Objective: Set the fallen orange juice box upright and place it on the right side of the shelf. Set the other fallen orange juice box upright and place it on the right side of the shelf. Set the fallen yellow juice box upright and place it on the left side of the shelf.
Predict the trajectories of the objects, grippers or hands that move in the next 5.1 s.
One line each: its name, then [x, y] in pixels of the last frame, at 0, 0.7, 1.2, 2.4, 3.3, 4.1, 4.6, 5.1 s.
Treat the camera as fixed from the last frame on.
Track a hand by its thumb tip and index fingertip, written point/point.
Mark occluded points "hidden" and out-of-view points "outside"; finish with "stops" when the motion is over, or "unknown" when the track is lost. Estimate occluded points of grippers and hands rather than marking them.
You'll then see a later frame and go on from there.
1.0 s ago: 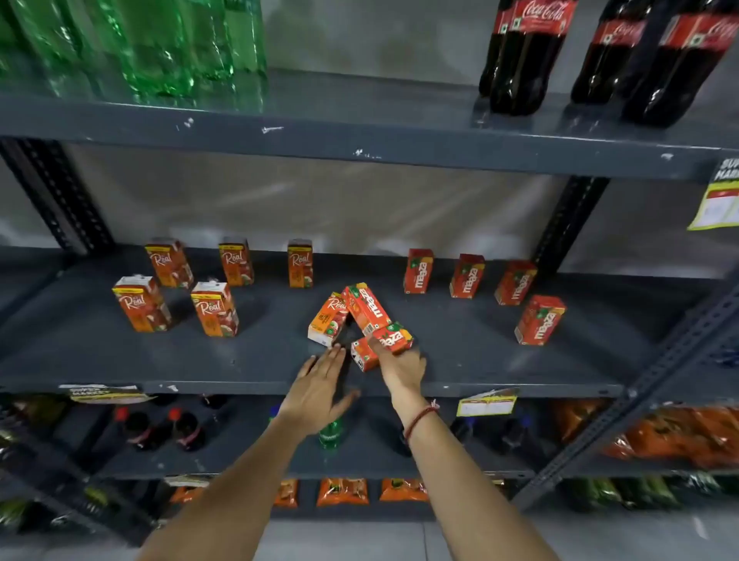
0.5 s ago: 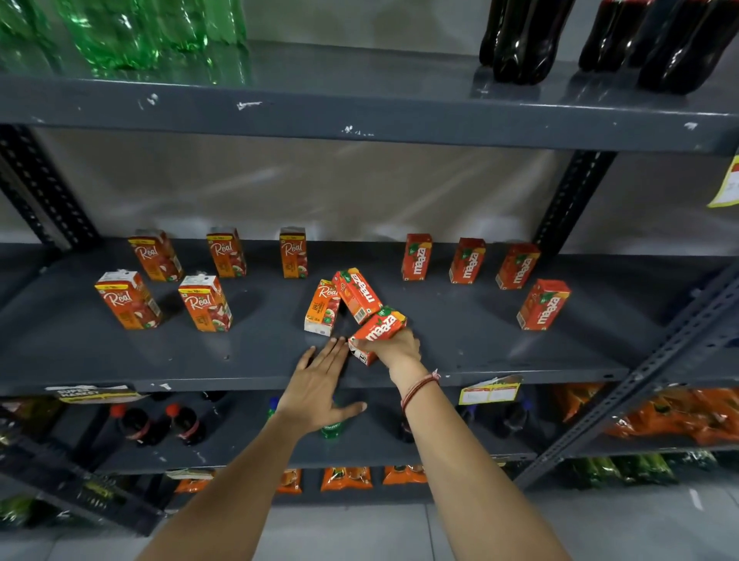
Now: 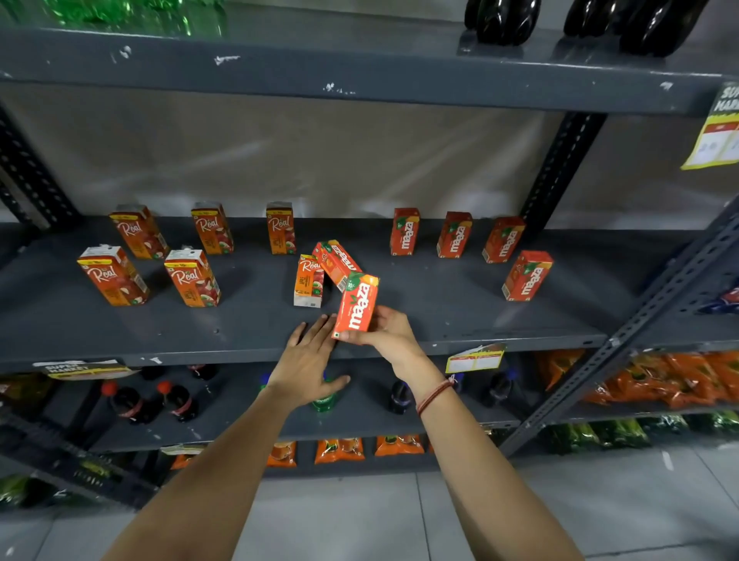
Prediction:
orange Maaza juice box: [357, 307] [403, 290] [474, 275] stops
orange Maaza juice box: [337, 264] [337, 264] [337, 264] [344, 266] [381, 269] [416, 270] stops
yellow-orange Real juice box: [309, 281] [309, 281] [309, 281] [309, 281] [309, 281] [309, 281] [308, 279] [292, 282]
left hand: [351, 374]/[339, 322] [350, 363]/[339, 316] [368, 352]/[344, 306] [364, 350]/[343, 309] [369, 348]/[344, 308] [366, 350]/[344, 306] [301, 336]/[290, 311] [277, 330]/[261, 306]
right hand: [337, 337]/[355, 317] [384, 324]/[404, 300] [458, 299]/[479, 280] [337, 293]/[348, 284] [369, 304]/[384, 282] [414, 299]/[426, 288] [307, 286]/[314, 299] [278, 299]/[304, 292]

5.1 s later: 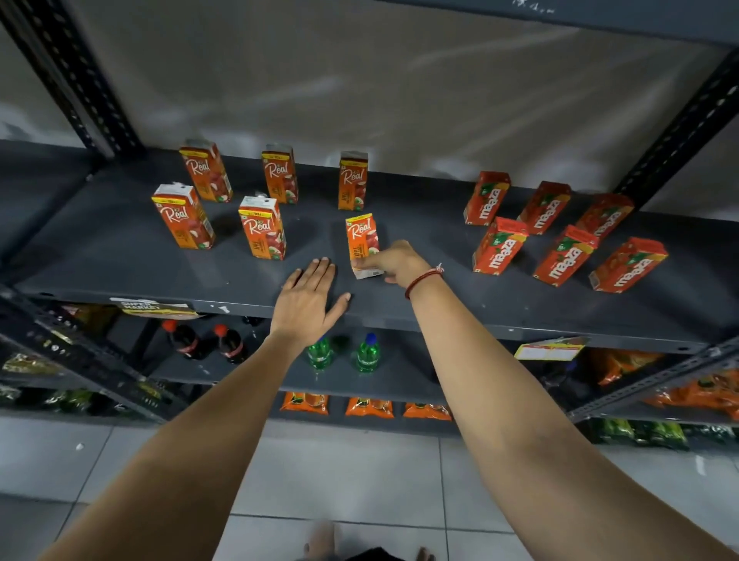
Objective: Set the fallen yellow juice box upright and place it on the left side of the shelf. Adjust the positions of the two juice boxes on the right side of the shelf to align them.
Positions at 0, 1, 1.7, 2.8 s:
yellow-orange Real juice box: [363, 244] [376, 242] [349, 235] [346, 235]
left hand: [345, 293]/[328, 265] [347, 292]/[330, 266] [345, 292]/[327, 265] [508, 275]/[462, 244]
right hand: [348, 261]/[372, 255] [350, 266]/[375, 242] [335, 261]/[350, 237] [528, 269]/[573, 270]

